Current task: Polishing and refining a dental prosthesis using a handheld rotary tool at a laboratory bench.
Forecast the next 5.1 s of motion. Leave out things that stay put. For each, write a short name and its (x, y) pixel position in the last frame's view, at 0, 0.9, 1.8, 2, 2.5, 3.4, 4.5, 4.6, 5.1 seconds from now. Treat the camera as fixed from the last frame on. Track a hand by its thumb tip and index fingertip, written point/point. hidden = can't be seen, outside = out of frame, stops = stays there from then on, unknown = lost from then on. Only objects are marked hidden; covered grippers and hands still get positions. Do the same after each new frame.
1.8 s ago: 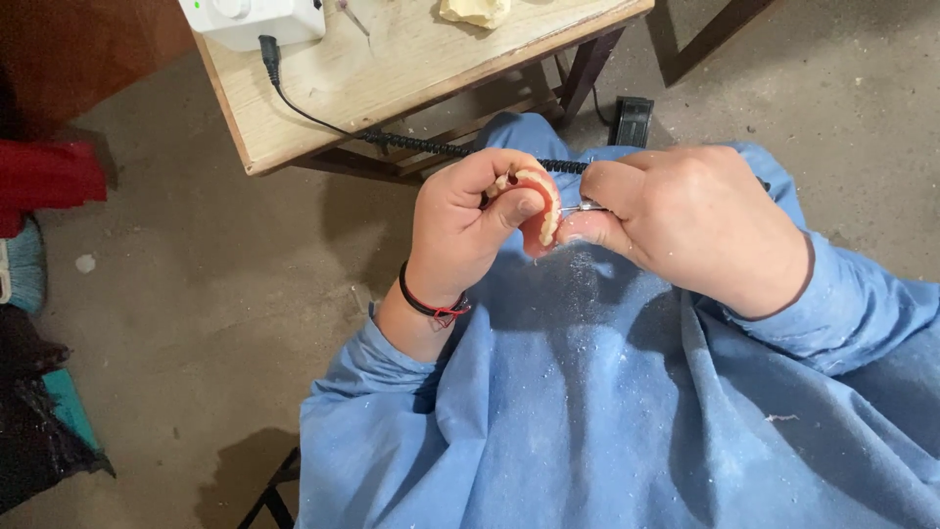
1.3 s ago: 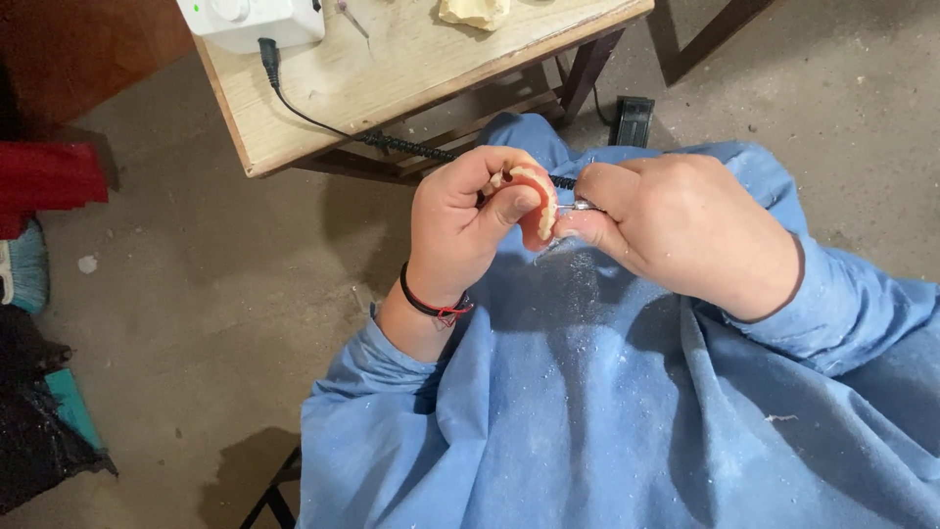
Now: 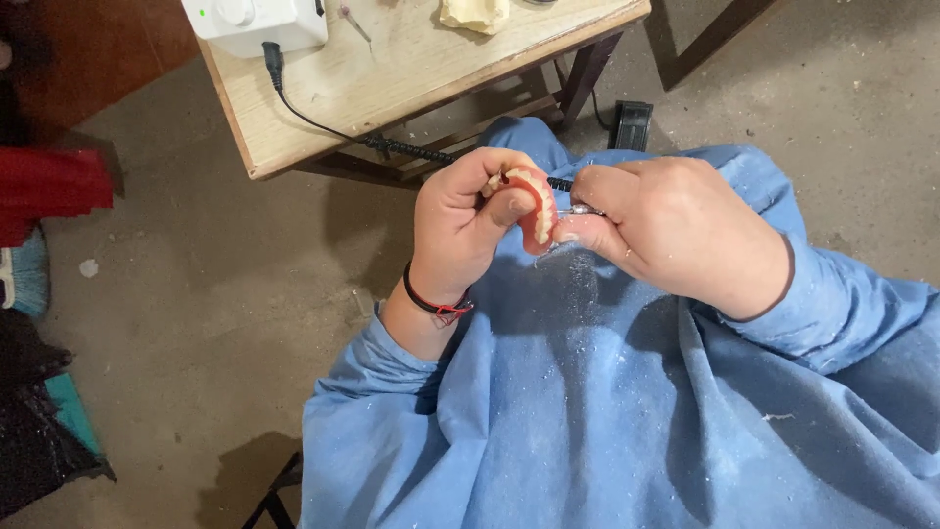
pink denture with white teeth: (535, 204) (535, 185) (566, 217) (564, 234) (541, 225) (540, 241) (543, 233) stops
corded rotary handpiece: (583, 209) (641, 191) (664, 211) (663, 216) (641, 224) (603, 224) (602, 221) (602, 224) (596, 218)
left hand: (523, 196)/(540, 187) (536, 201)/(538, 176) (556, 269)/(548, 238) (569, 295)/(550, 211) (542, 237)/(563, 207) (543, 249)/(567, 233) (549, 244)/(570, 230) (546, 249)/(570, 233) (542, 242)/(563, 230)
right hand: (564, 235)/(612, 219) (564, 223)/(572, 155) (591, 212)/(582, 188) (597, 219)/(575, 193) (577, 237)/(581, 205) (585, 259)/(635, 215) (586, 255)/(633, 213) (583, 259)/(635, 214) (580, 250)/(622, 211)

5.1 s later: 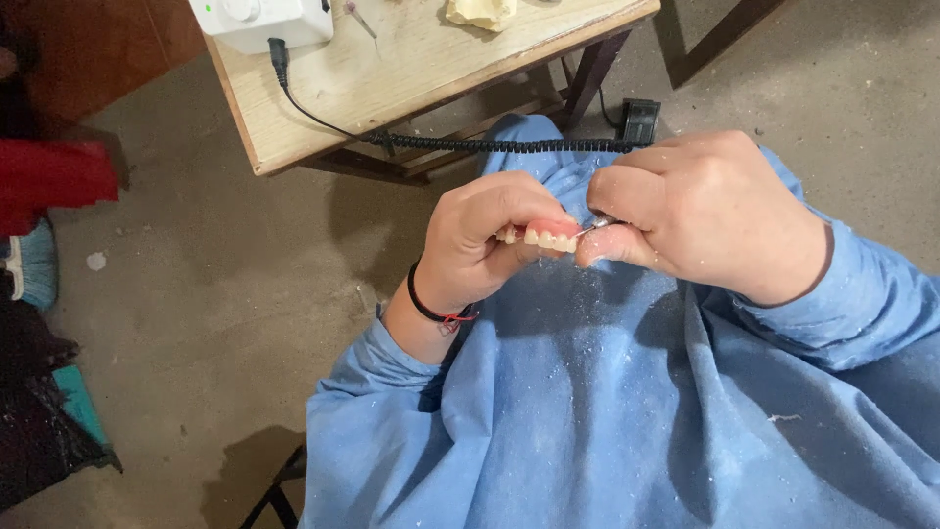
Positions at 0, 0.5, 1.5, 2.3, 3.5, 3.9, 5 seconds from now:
corded rotary handpiece: (602, 220) (651, 221) (652, 211) (613, 211) stops
left hand: (548, 245)/(569, 233) (542, 241)/(560, 203) (584, 254)/(564, 169) (577, 230)/(557, 181) (570, 226)/(560, 179) (587, 238)/(560, 183) (578, 234)/(559, 189)
right hand: (585, 253)/(629, 213) (571, 235)/(570, 185) (608, 242)/(612, 180) (582, 246)/(653, 204) (577, 247)/(660, 206) (580, 252)/(648, 206) (580, 258)/(652, 212)

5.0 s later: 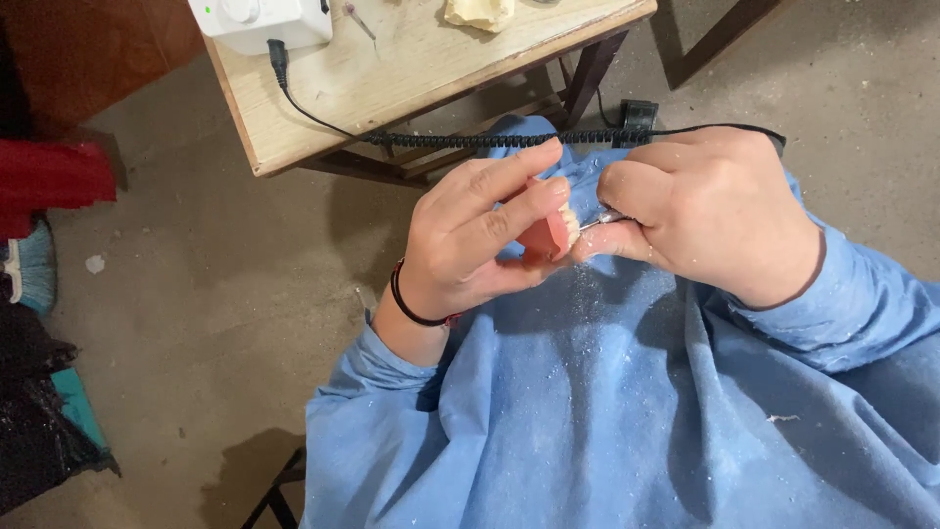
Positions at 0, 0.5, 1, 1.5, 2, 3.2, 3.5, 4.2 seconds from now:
left hand: (577, 232)/(559, 187) (583, 248)/(560, 193) (583, 250)/(556, 197) (579, 252)/(555, 199) (566, 226)/(553, 178) (577, 259)/(537, 167) (575, 257)/(539, 170) (579, 265)/(543, 176)
right hand: (580, 256)/(651, 210) (584, 266)/(631, 213) (583, 263)/(623, 214) (574, 265)/(625, 216) (572, 245)/(656, 207) (574, 238)/(644, 207) (573, 236)/(644, 206) (571, 249)/(659, 217)

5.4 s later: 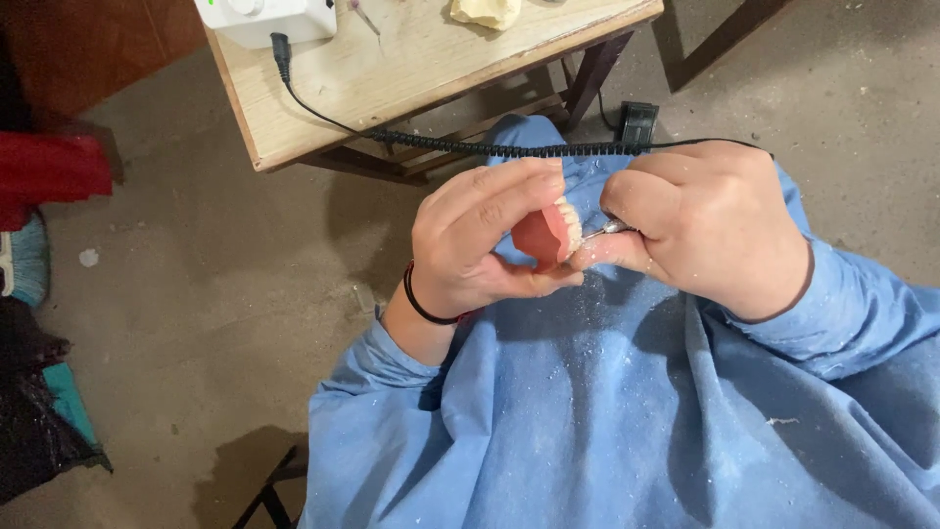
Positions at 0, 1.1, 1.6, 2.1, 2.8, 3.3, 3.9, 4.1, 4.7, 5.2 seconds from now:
pink denture with white teeth: (548, 231) (544, 227) (542, 223) (546, 227) (545, 230) (546, 222) (551, 209) (551, 201) (549, 215) (550, 217)
corded rotary handpiece: (614, 226) (610, 213) (611, 209) (610, 221) (613, 221) (611, 213) (648, 208) (632, 217) (615, 204) (612, 207)
left hand: (590, 268)/(555, 181) (581, 265)/(554, 173) (577, 256)/(553, 169) (583, 263)/(553, 178) (585, 263)/(553, 179) (583, 252)/(551, 171) (558, 235)/(576, 155) (555, 210)/(559, 169) (543, 192)/(546, 200) (552, 193)/(550, 201)
right hand: (580, 260)/(647, 220) (576, 245)/(662, 214) (576, 239)/(663, 212) (575, 253)/(656, 221) (580, 253)/(663, 223) (579, 242)/(659, 212) (576, 233)/(575, 152) (576, 210)/(569, 182) (574, 242)/(653, 197) (571, 246)/(664, 198)

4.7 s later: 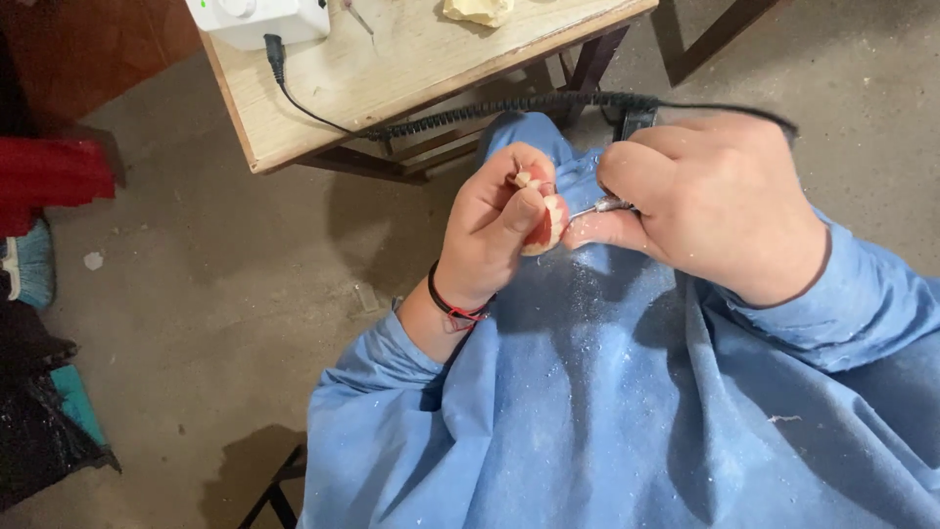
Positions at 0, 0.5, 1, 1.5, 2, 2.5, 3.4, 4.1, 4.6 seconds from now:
pink denture with white teeth: (542, 216) (543, 217) (538, 210) (533, 206) (535, 207) (536, 204) (575, 229) (556, 207) (555, 207)
corded rotary handpiece: (609, 203) (607, 206) (600, 204) (591, 211) (593, 211) (593, 210) (651, 219) (621, 207) (618, 205)
left hand: (535, 193)/(539, 200) (544, 193)/(544, 201) (540, 184)/(531, 194) (525, 190)/(515, 193) (523, 199)/(528, 194) (526, 192)/(519, 194) (583, 270)/(586, 170) (581, 235)/(565, 194) (578, 240)/(568, 190)
right hand: (569, 242)/(648, 195) (565, 245)/(659, 195) (563, 228)/(645, 198) (566, 223)/(628, 211) (569, 226)/(627, 213) (569, 222)/(626, 210) (595, 222)/(576, 199) (584, 237)/(666, 205) (583, 237)/(663, 202)

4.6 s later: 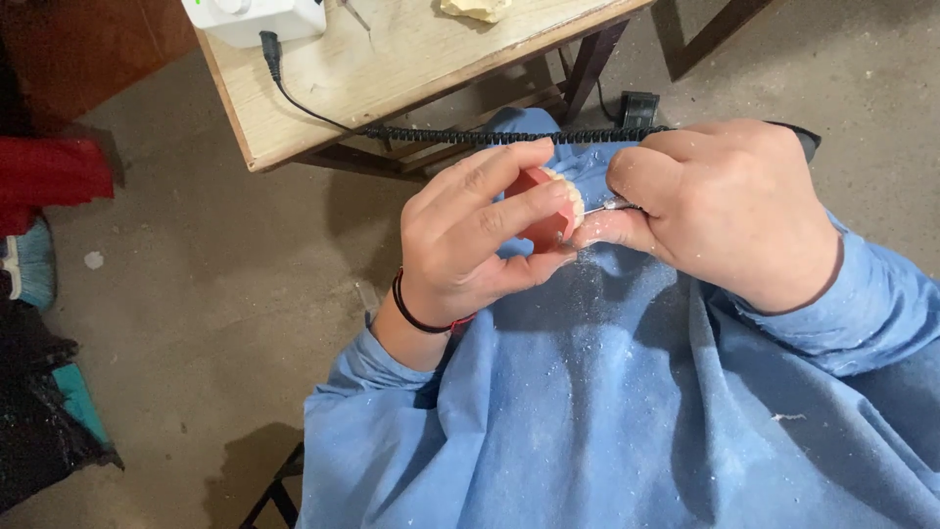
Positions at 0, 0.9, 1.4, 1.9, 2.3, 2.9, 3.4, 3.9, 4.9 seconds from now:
left hand: (574, 239)/(563, 188) (577, 239)/(559, 194) (579, 240)/(559, 192) (576, 237)/(564, 190) (573, 232)/(566, 185) (560, 230)/(558, 182) (567, 244)/(557, 186) (582, 243)/(560, 196) (569, 252)/(541, 174)

